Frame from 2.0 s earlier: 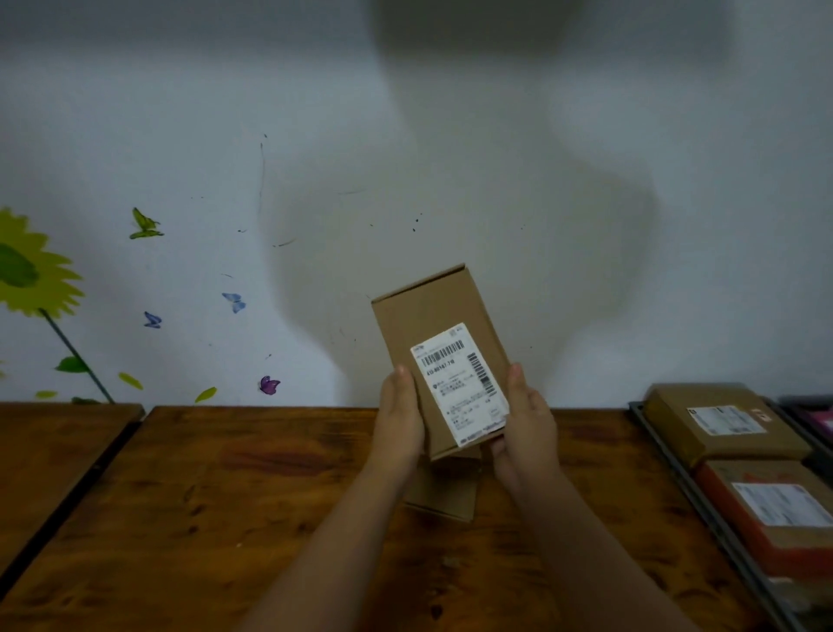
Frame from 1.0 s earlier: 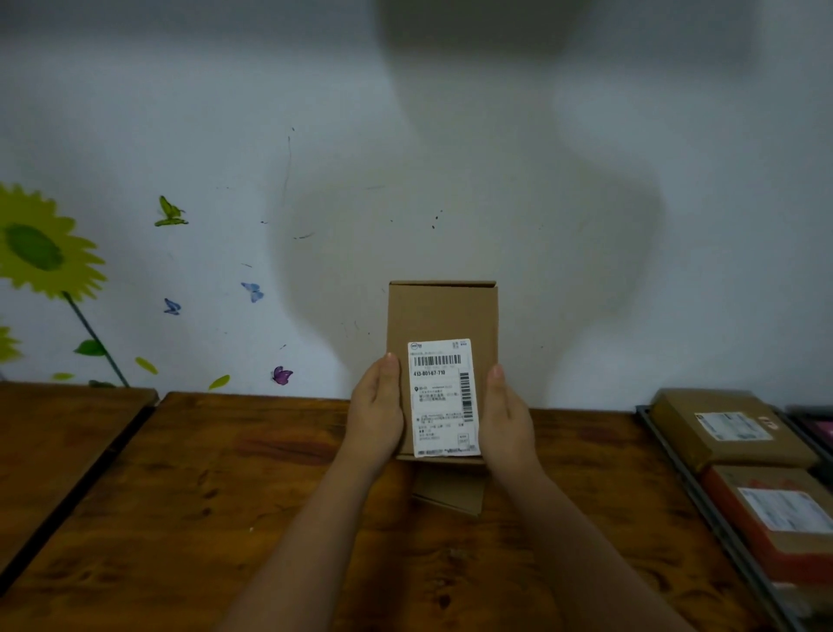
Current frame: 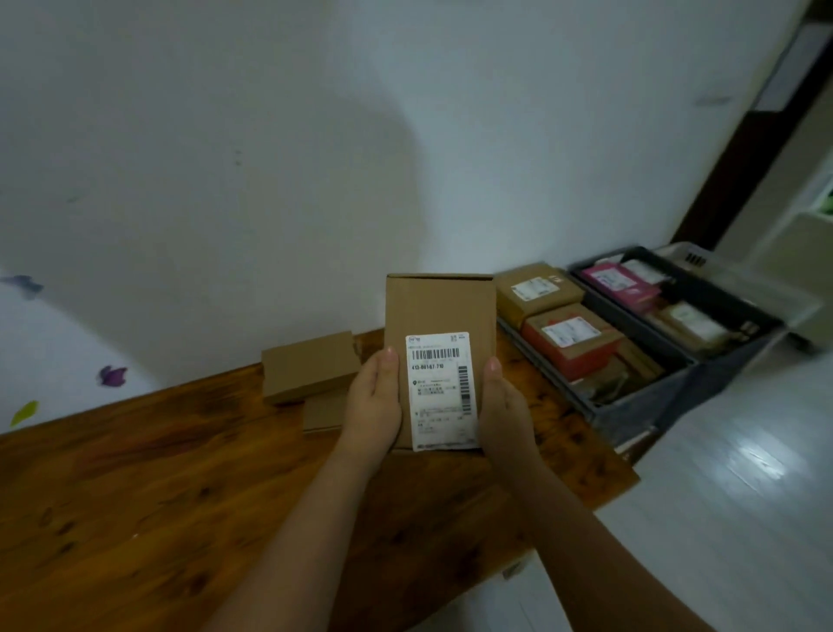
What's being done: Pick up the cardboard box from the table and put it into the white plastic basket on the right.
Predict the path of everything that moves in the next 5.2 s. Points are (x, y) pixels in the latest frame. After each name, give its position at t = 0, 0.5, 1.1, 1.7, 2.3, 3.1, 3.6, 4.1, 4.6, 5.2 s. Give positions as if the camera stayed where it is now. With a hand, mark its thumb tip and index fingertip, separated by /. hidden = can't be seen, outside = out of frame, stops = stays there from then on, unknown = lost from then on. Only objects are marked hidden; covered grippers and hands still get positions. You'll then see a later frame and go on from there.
cardboard box with white shipping label: (441, 361) (804, 409) outside outside outside (784, 273) (759, 294) (747, 306) (751, 302) (737, 307)
left hand: (391, 349)/(418, 364) (730, 376)/(745, 390) outside outside outside/(823, 289) (760, 282)/(758, 286) (776, 302)/(739, 291) (766, 316)/(743, 310) (767, 311)/(739, 295) (772, 322)/(740, 311)
right hand: (486, 365)/(467, 406) outside/(781, 449) outside outside outside (797, 267)/(788, 270) (770, 294)/(771, 299) (755, 299)/(743, 299) (757, 296)/(746, 301) (761, 315)/(738, 302)

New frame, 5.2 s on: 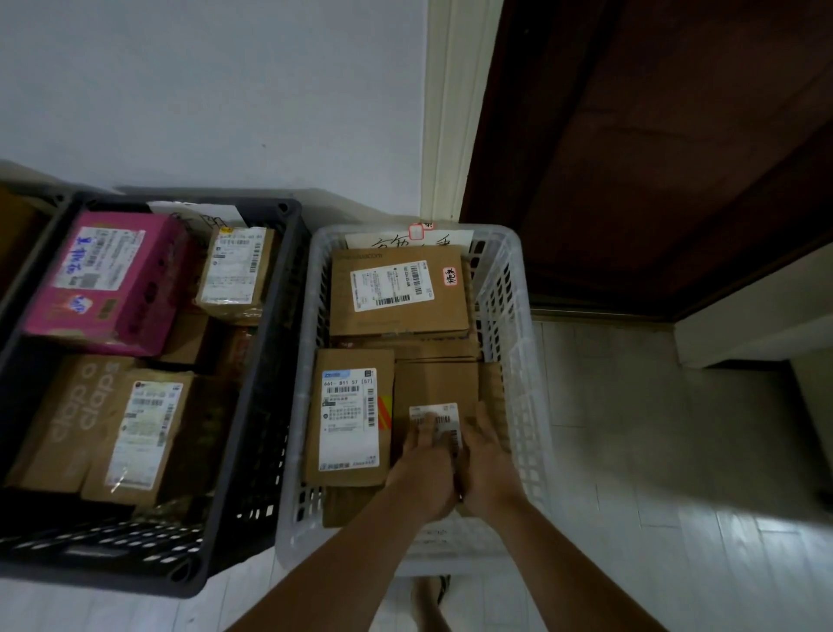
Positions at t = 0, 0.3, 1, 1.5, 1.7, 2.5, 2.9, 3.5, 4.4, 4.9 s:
cardboard box with white shipping label: (436, 417) (437, 419) (352, 621) hidden hidden hidden hidden hidden hidden hidden
left hand: (452, 489)/(447, 425) (449, 461)/(445, 420) (15, 427)/(41, 372) unknown
right hand: (446, 463)/(451, 409) (462, 433)/(452, 412) (55, 382)/(106, 318) unknown

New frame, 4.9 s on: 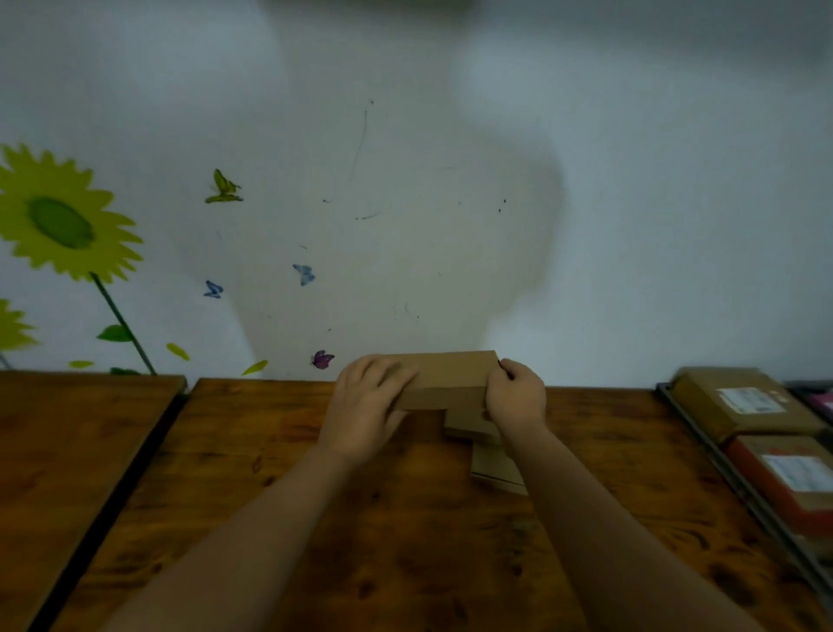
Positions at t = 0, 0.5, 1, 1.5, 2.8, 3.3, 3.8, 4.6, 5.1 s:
cardboard box with blue-lettered sticker: (436, 379) (468, 377) (471, 336) (502, 336) (487, 394) (491, 358) (496, 361) (648, 458) outside
left hand: (408, 414)/(410, 371) (448, 375)/(435, 350) (434, 345)/(436, 346) (447, 350)/(427, 345) (455, 303)/(434, 280) (449, 328)/(482, 349) (459, 335)/(487, 355) (617, 408)/(642, 444) outside
right hand: (502, 375)/(506, 362) (555, 324)/(521, 346) (543, 320)/(519, 331) (541, 334)/(517, 350) (499, 346)/(500, 378) (550, 317)/(513, 349) (556, 323)/(520, 351) (718, 462)/(689, 482) outside

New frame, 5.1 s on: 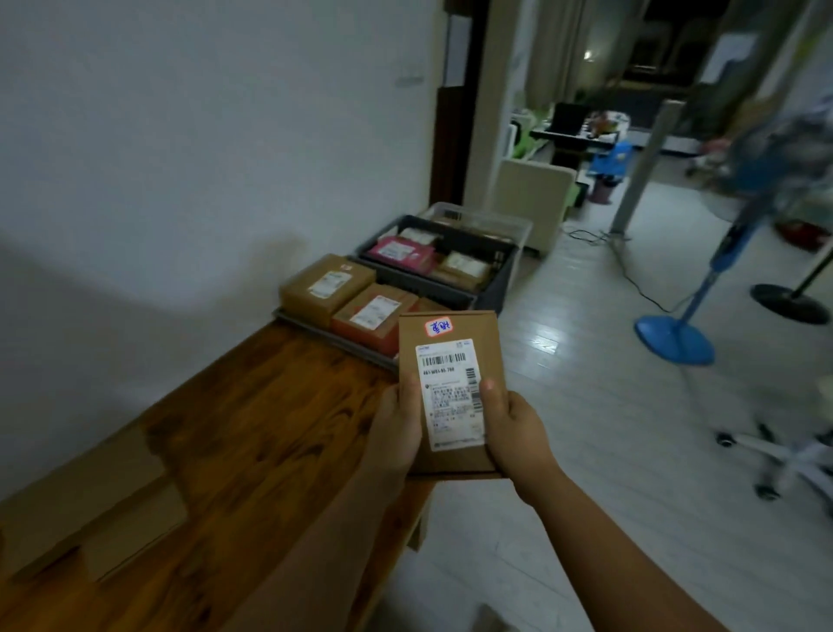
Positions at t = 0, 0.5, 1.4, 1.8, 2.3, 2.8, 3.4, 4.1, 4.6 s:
cardboard box with blue-lettered sticker: (452, 394) (597, 312) (597, 219) (576, 191) (542, 182) (508, 200) (496, 208) stops
left hand: (414, 363)/(429, 378) (595, 311)/(592, 307) (596, 217)/(587, 221) (568, 197)/(564, 201) (526, 198)/(513, 205) (502, 217)/(497, 223) (499, 233)/(477, 231) (500, 241)/(481, 235) (507, 228)/(493, 228)
right hand: (486, 376)/(475, 403) (620, 302)/(606, 324) (612, 211)/(604, 228) (581, 193)/(578, 203) (543, 189)/(538, 188) (509, 204)/(504, 206) (495, 222)/(493, 226) (496, 228)/(496, 232) (497, 230)/(488, 231)

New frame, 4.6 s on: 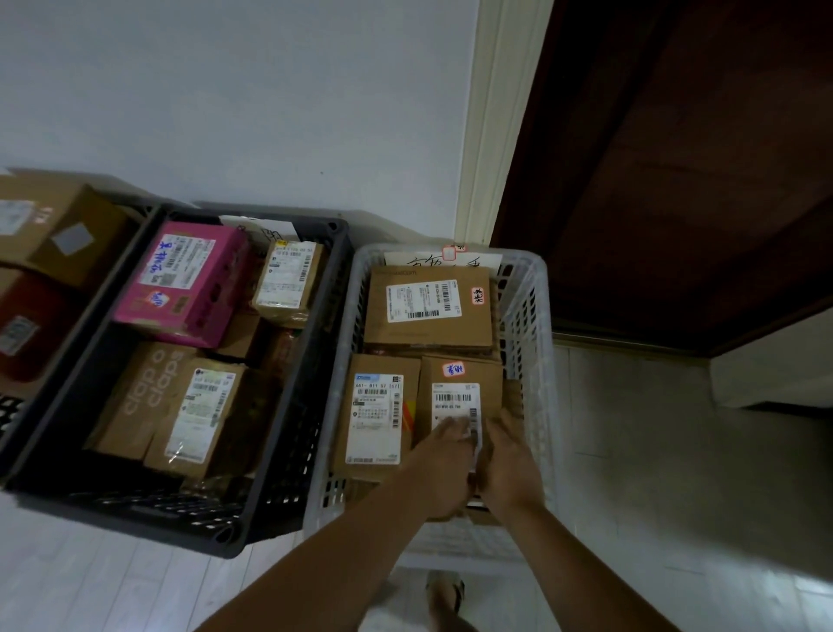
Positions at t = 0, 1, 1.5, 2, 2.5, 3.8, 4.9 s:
cardboard box with blue-lettered sticker: (459, 422) outside hidden hidden hidden hidden hidden
left hand: (470, 476)/(477, 430) outside outside outside outside outside outside
right hand: (475, 444)/(475, 419) outside outside outside outside outside outside

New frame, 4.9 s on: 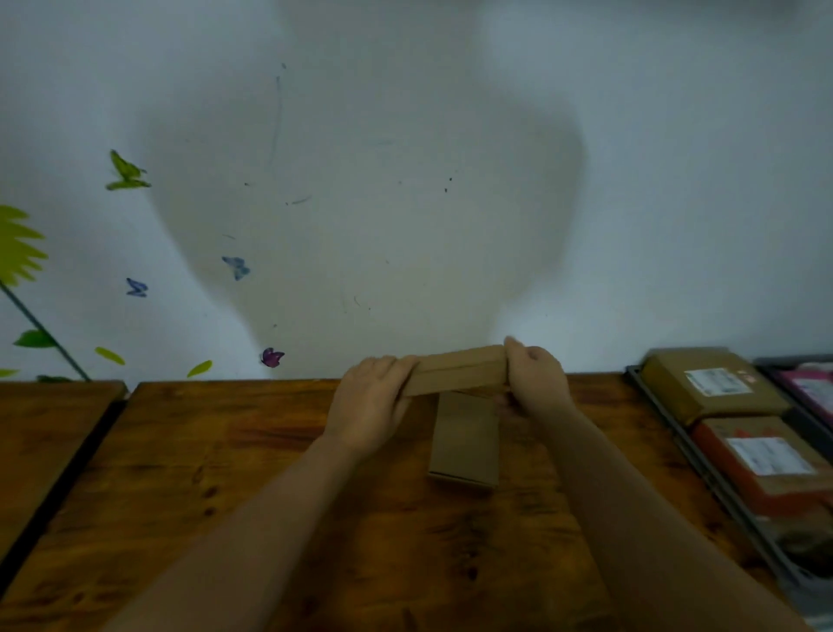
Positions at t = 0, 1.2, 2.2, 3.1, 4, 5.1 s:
cardboard box with black-lettered sticker: (453, 370) (489, 345) (494, 381) (533, 368) (783, 508) outside
left hand: (409, 395)/(414, 359) (433, 357)/(442, 359) (449, 318)/(463, 333) (498, 339)/(527, 359) (758, 439)/(757, 486) outside
right hand: (515, 338)/(504, 358) (535, 344)/(519, 335) (532, 328)/(516, 354) (617, 345)/(563, 356) outside/(824, 505) outside

